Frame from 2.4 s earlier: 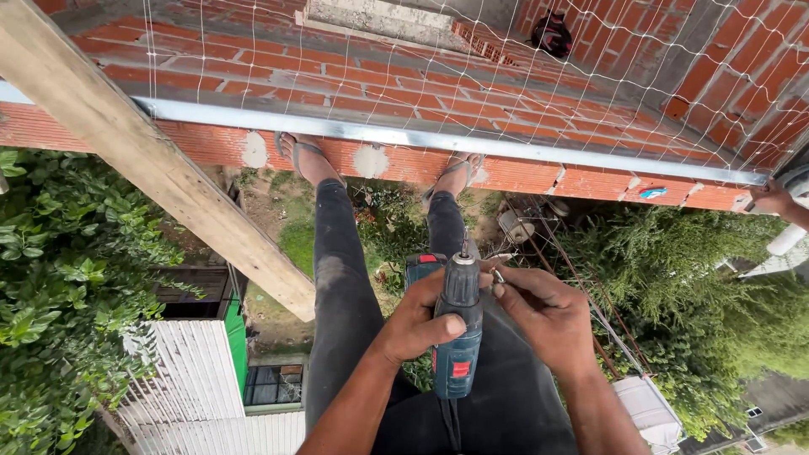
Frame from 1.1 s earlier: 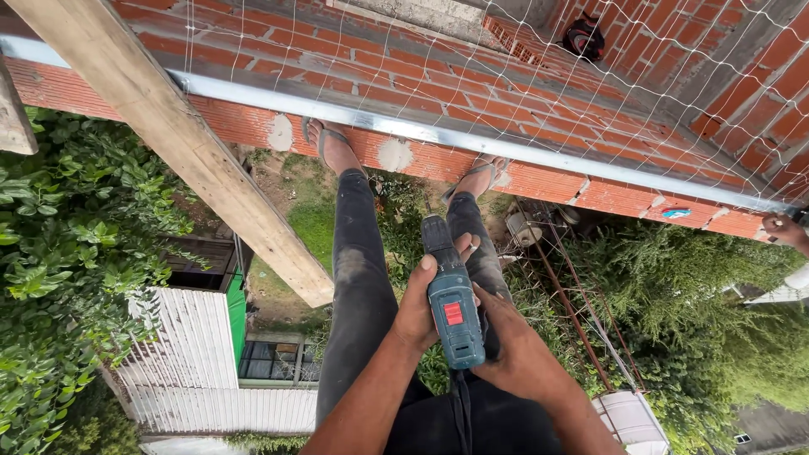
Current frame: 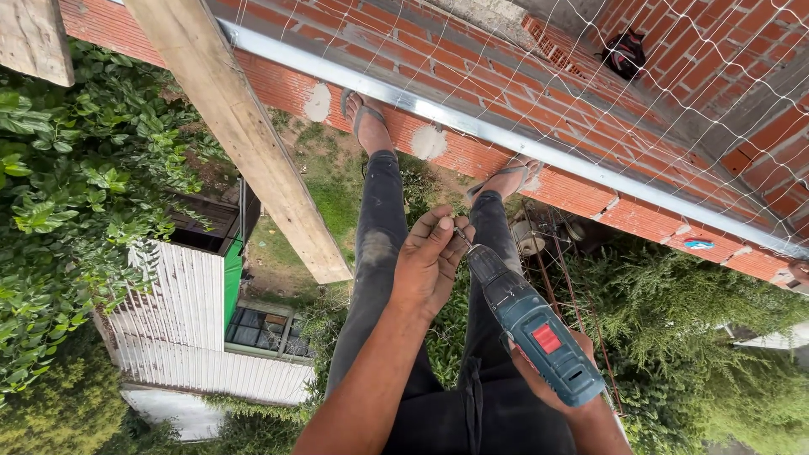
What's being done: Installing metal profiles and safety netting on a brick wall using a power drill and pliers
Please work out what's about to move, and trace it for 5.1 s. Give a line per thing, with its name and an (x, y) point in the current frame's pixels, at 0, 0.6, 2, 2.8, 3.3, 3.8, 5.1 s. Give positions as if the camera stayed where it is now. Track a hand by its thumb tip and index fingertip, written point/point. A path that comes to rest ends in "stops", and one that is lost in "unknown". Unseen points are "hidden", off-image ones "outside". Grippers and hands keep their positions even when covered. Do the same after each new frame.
teal cordless drill: (537, 329) (534, 327) (428, 142) (418, 147) (427, 150) (433, 152) (429, 145)
small metal screw: (458, 230) (459, 230) (408, 104) (396, 92) (404, 99) stops
left hand: (446, 226)/(450, 210) (448, 226)/(459, 215) (402, 99)/(414, 102) (369, 65)/(373, 87) (376, 81)/(378, 86) stops
right hand: (514, 346)/(523, 355) (516, 342)/(527, 350) (428, 165)/(437, 153) (420, 169)/(429, 148) (426, 175)/(439, 152) (433, 173)/(441, 163) (427, 167)/(436, 153)

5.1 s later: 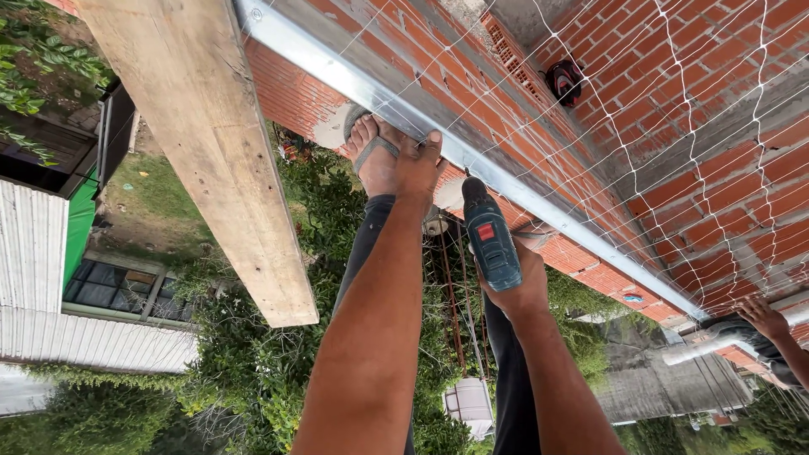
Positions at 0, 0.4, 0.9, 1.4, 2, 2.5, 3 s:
teal cordless drill: (489, 236) (487, 239) (487, 238) (488, 240) (489, 238) (481, 253) (514, 314)
left hand: (435, 131)/(427, 129) (434, 130)/(425, 127) (435, 130)/(429, 129) (435, 131)/(428, 128) (435, 130)/(426, 127) (447, 159)/(449, 179) (451, 162)/(442, 174)
right hand: (486, 266)/(495, 247) (485, 266)/(493, 251) (485, 263)/(494, 248) (482, 264)/(494, 252) (486, 265)/(495, 246) (489, 281)/(493, 259) (503, 340)/(517, 309)

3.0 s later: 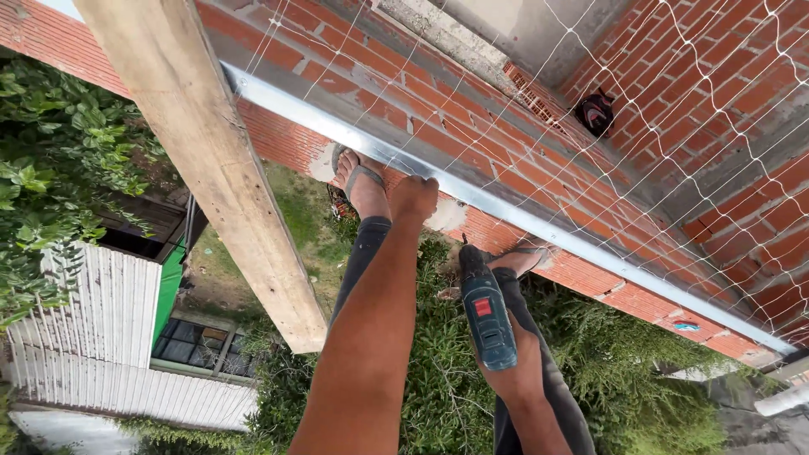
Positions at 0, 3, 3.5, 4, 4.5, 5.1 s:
teal cordless drill: (485, 310) outside outside outside outside outside
left hand: (430, 179)/(428, 192) (559, 437)/(561, 448) (550, 426)/(556, 439) outside outside outside

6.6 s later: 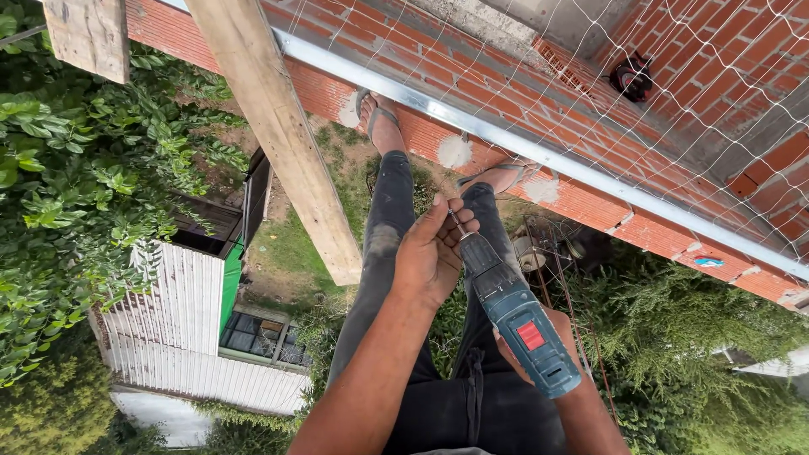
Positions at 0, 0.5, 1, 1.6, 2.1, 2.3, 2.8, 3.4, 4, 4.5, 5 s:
teal cordless drill: (521, 318) (516, 305) (466, 160) (457, 149) (451, 149) (451, 148) (451, 149) (450, 154) stops
small metal screw: (453, 215) (460, 208) (448, 110) (442, 113) (440, 115) (431, 103) (431, 104) (432, 105) (442, 118) stops
left hand: (437, 204)/(460, 206) (450, 198)/(469, 200) (442, 106)/(454, 106) (438, 113)/(448, 113) (436, 113)/(445, 114) (432, 104)/(434, 116) (428, 112)/(428, 115) (432, 116)/(431, 114) (440, 113)/(439, 116) stops
right hand: (497, 332)/(519, 345) (501, 319)/(506, 282) (468, 179)/(474, 150) (462, 163)/(467, 150) (458, 164)/(462, 150) (455, 164)/(460, 150) (454, 164)/(458, 152) (455, 170)/(458, 156) stops

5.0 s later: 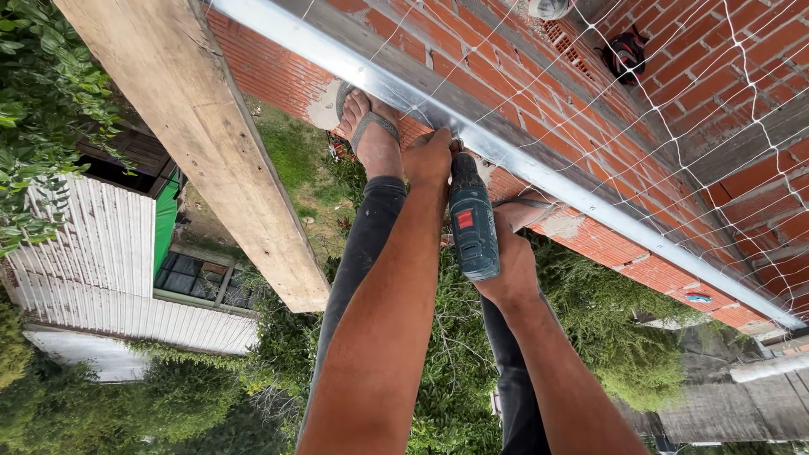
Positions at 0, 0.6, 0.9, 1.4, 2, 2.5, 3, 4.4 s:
teal cordless drill: (470, 219) (479, 214) (481, 208) (488, 208) (489, 203) (491, 206) (490, 203) (490, 210)
left hand: (454, 130)/(451, 132) (442, 133)/(430, 124) (449, 118)/(432, 124) (446, 126)/(437, 135) (437, 130)/(431, 128) (428, 100)/(424, 108) (439, 117)/(430, 126) (448, 120)/(446, 143)
right hand: (476, 242)/(483, 223) (470, 243)/(485, 215) (469, 237)/(488, 211) (481, 237)/(495, 211) (483, 235)/(496, 210) (485, 233)/(499, 210) (482, 233)/(498, 208) (486, 236)/(498, 219)

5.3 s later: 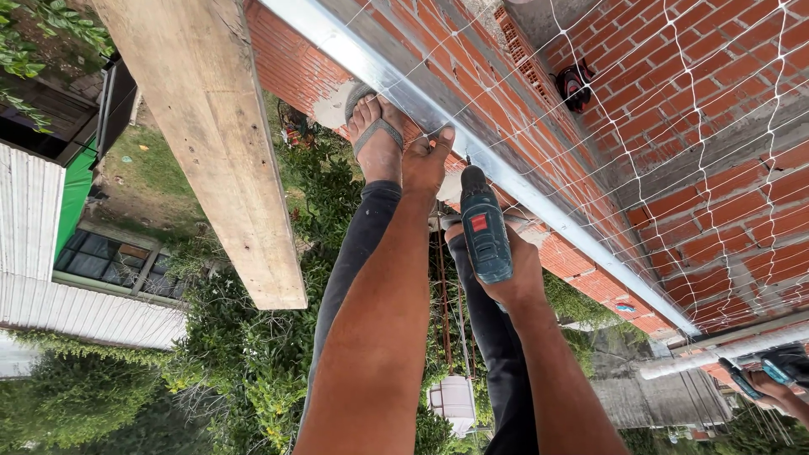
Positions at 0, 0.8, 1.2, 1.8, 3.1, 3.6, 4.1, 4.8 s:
teal cordless drill: (483, 226) (483, 227) (484, 226) (484, 225) (487, 227) (485, 224) (484, 231) (513, 253)
left hand: (450, 135)/(447, 153) (454, 131)/(447, 158) (451, 131)/(444, 157) (452, 132)/(446, 157) (451, 129)/(448, 132) (451, 129)/(448, 133) (451, 136)/(446, 145) (450, 158)/(449, 151)
right hand: (480, 255)/(489, 240) (482, 259)/(489, 236) (483, 258)/(488, 237) (489, 259)/(492, 237) (489, 258)/(493, 230) (489, 256)/(489, 233) (488, 256)/(500, 237) (496, 277)/(511, 265)

